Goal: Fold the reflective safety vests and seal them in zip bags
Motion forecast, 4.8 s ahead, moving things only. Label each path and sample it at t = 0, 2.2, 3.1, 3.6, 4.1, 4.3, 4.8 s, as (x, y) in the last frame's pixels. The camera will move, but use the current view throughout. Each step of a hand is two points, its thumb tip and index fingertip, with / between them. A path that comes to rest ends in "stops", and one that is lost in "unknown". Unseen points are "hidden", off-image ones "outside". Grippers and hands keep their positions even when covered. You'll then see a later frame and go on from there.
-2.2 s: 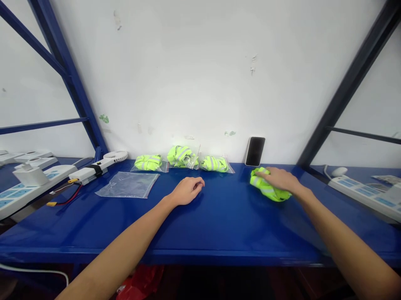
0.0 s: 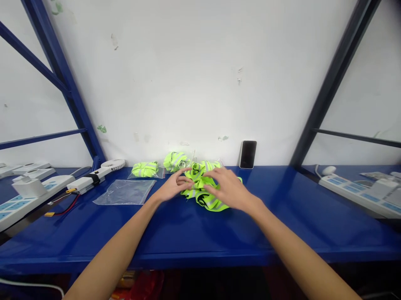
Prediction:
loose neon yellow reflective vest: (207, 190) (196, 208) (208, 170) (195, 185) (192, 183) (189, 187) (180, 193)
left hand: (192, 186)/(194, 170) (179, 171)/(192, 177) (183, 185)/(187, 170) (181, 176)/(197, 200) (189, 188)/(192, 181) (163, 159)/(181, 157) (196, 180)/(196, 188)
right hand: (205, 186)/(203, 178) (202, 159)/(199, 166) (233, 132)/(221, 139) (227, 141)/(220, 150) (212, 136)/(204, 145) (206, 146)/(204, 152) (189, 150)/(185, 147)

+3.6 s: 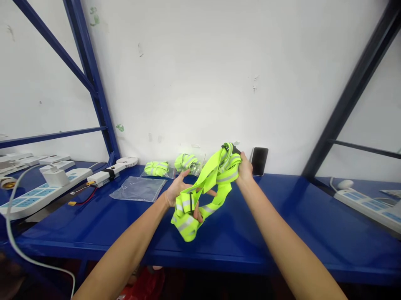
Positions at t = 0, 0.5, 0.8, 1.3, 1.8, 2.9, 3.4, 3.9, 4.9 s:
loose neon yellow reflective vest: (208, 187) (205, 185) (201, 189) (194, 193) (192, 200) (212, 174) (207, 187) (201, 199) (202, 204)
left hand: (195, 177)/(210, 202) (201, 190)/(203, 183) (179, 160)/(194, 159) (209, 182)/(208, 190) unknown
right hand: (241, 147)/(233, 154) (228, 141)/(219, 149) (221, 150)/(217, 156) (205, 153)/(201, 150) (208, 179)/(199, 173) (232, 174)/(224, 159) (224, 177)/(219, 163) (223, 184)/(210, 173) (208, 190)/(209, 179)

